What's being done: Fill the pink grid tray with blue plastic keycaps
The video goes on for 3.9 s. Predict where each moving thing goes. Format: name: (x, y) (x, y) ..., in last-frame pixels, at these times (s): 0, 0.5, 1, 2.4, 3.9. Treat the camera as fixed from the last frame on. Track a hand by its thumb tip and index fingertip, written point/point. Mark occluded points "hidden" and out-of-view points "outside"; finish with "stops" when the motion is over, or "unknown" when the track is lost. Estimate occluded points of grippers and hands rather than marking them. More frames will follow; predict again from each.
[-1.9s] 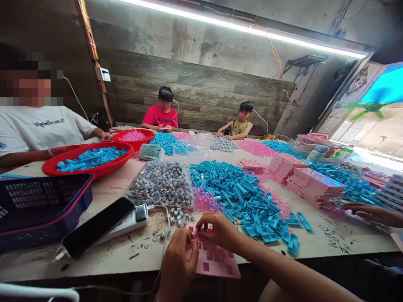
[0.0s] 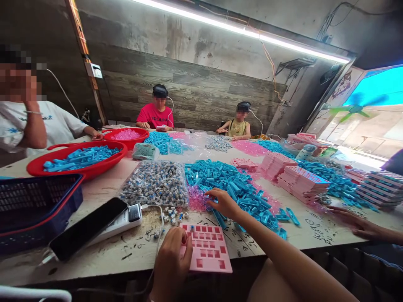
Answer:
small translucent pink keycap: (207, 198) (198, 224) (197, 223) (191, 228) hidden
left hand: (186, 238)/(187, 247) (188, 237)/(188, 246) (188, 237)/(187, 246) (187, 238)/(187, 241) (188, 237)/(187, 233)
right hand: (209, 201)/(204, 197) (203, 228)/(198, 225) (201, 227)/(197, 223) (195, 228)/(193, 231) (210, 207)/(206, 202)

